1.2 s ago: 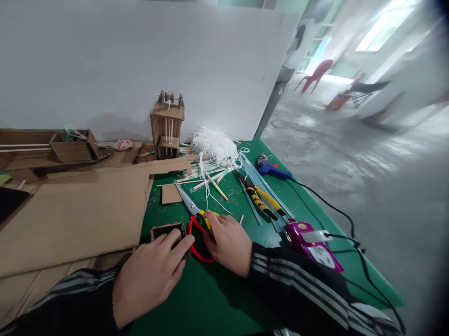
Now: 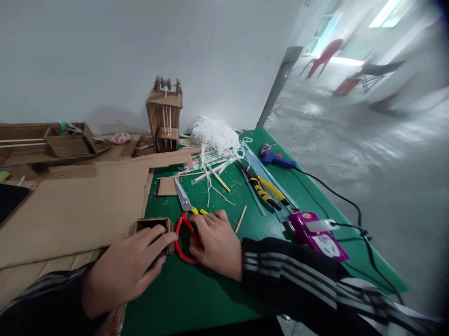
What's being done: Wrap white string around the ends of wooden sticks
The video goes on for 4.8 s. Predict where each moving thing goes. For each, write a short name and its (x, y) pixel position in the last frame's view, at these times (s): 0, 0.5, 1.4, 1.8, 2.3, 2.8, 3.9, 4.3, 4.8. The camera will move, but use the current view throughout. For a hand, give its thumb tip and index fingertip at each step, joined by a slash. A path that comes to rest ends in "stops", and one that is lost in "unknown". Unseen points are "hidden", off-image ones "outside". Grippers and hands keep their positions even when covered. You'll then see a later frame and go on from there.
scissors with red and yellow handles: (190, 214) (189, 213) (189, 218) (186, 234) (178, 237) (182, 234) (185, 231) (185, 232) (197, 214)
small open cardboard box: (154, 234) (153, 234) (153, 237) (146, 260) (135, 262) (141, 261) (152, 245) (155, 233) (157, 227)
left hand: (160, 254)/(176, 239) (159, 253)/(175, 235) (157, 257)/(174, 242) (146, 288)/(170, 269) (134, 292)/(160, 271) (143, 288)/(168, 265) (155, 271)/(177, 256) (161, 254)/(179, 240) (164, 248)/(181, 235)
right hand: (194, 239)/(192, 225) (192, 237)/(191, 225) (194, 246)/(193, 233) (196, 270)/(189, 250) (180, 276)/(178, 254) (187, 266)/(184, 249) (195, 250)/(190, 241) (192, 281)/(185, 243) (198, 230)/(195, 220)

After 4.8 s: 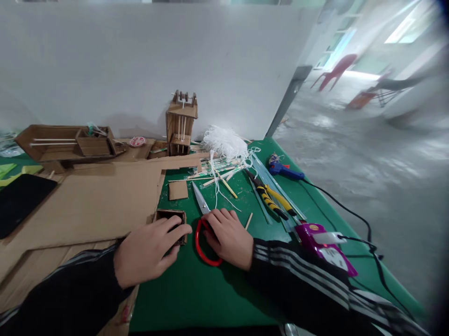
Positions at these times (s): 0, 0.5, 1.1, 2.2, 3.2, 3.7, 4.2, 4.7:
scissors with red and yellow handles: (206, 216) (200, 201) (195, 199) (195, 201) (195, 200) (199, 199) stops
small open cardboard box: (170, 224) (168, 214) (165, 213) (168, 214) (169, 214) stops
left hand: (175, 244)/(190, 233) (173, 231)/(185, 222) (172, 231)/(186, 214) (171, 228)/(184, 207) (171, 228)/(185, 207) (167, 225)/(185, 212) (160, 220)/(184, 218) (157, 223)/(181, 219)
right hand: (206, 231)/(203, 221) (199, 211)/(196, 207) (197, 224)/(190, 218) (195, 242)/(196, 250) (199, 225)/(194, 212) (204, 223)/(200, 208) (206, 221)/(202, 209) (183, 226)/(186, 206)

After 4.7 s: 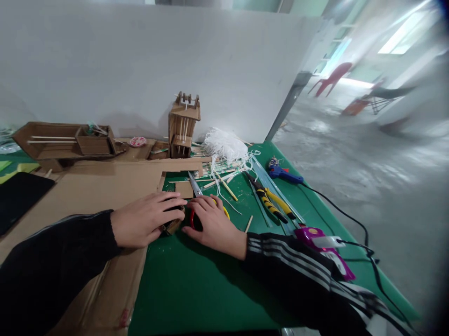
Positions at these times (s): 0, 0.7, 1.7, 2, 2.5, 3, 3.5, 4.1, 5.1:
scissors with red and yellow handles: (199, 200) (197, 196) (194, 196) (194, 196) (194, 196) (194, 196) (194, 196) (197, 200) (189, 202)
small open cardboard box: (172, 219) (169, 216) (167, 212) (165, 212) (163, 215) stops
left hand: (158, 225)/(183, 221) (157, 226)/(176, 198) (159, 224)/(169, 193) (155, 225)/(169, 194) (154, 220)/(169, 195) (150, 201)/(162, 194) (163, 234)/(170, 198) (164, 229)/(171, 197) (165, 230)/(172, 199)
right hand: (184, 229)/(187, 208) (175, 228)/(184, 214) (172, 229)/(180, 211) (169, 231)/(175, 212) (165, 233)/(171, 196) (162, 232)/(168, 202) (158, 233)/(169, 204) (201, 226)/(199, 208) (189, 217)/(189, 206)

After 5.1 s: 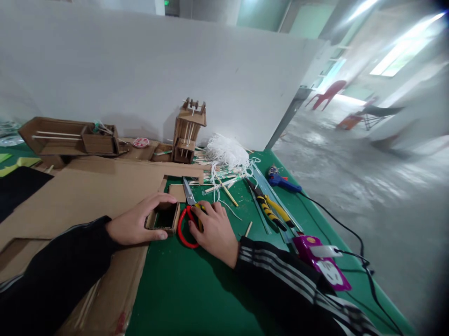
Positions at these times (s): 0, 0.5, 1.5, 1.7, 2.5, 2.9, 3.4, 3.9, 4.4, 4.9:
yellow and black pliers: (266, 204) (266, 204) (266, 204) (266, 204) (266, 204) (266, 204) (266, 204) (261, 202) (256, 202) (218, 270)
left hand: (168, 233)/(176, 202) (163, 223)/(177, 203) (160, 230)/(176, 203) (158, 230)/(174, 202) (155, 222)/(171, 197) (156, 242)/(166, 200) (156, 233)/(162, 198) stops
right hand: (191, 221)/(191, 209) (192, 224)/(189, 213) outside (208, 307)/(207, 310) (219, 221)/(219, 230) (204, 233)/(204, 218) (169, 234)/(174, 200) (255, 207)/(262, 200) (258, 206)/(261, 194) (231, 281)/(209, 253)

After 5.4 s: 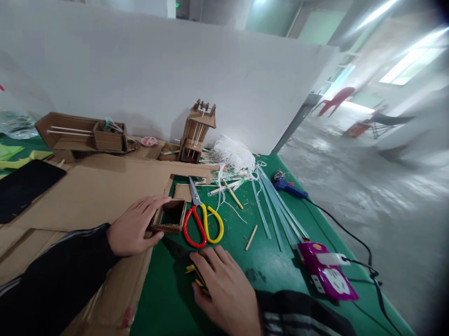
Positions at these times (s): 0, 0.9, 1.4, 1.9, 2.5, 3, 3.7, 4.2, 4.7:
small open cardboard box: (170, 217) (171, 217) (171, 216) (171, 216) (171, 216) (171, 216) (170, 216) (169, 215) (184, 214)
yellow and black pliers: (195, 272) (199, 274) (199, 269) (199, 269) (199, 269) (200, 269) (205, 270) stops
left hand: (160, 229)/(170, 200) (160, 219)/(169, 198) (159, 219)/(170, 199) (157, 215)/(170, 199) (156, 214)/(167, 197) (154, 208)/(164, 197) (152, 214)/(162, 215) (152, 214)/(163, 213) (172, 193)/(181, 198)
right hand: (197, 282)/(189, 258) (201, 282)/(192, 259) (200, 274)/(193, 252) (200, 273)/(195, 251) (195, 278)/(196, 253) (196, 270)/(193, 248) (171, 231)/(173, 228) (172, 227)/(171, 227) (193, 210)/(196, 212)

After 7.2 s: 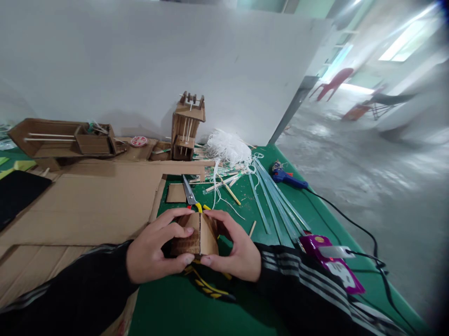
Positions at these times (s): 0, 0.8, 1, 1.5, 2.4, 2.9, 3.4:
left hand: (187, 251)/(191, 236) (189, 253)/(194, 229) (192, 257)/(190, 217) (197, 258)/(191, 216) (190, 251)/(198, 222) (187, 247)/(199, 226) (186, 246)/(198, 228)
right hand: (201, 262)/(205, 213) (202, 259)/(206, 210) (202, 258)/(210, 207) (210, 245)/(211, 206) (206, 249)/(210, 206) stops

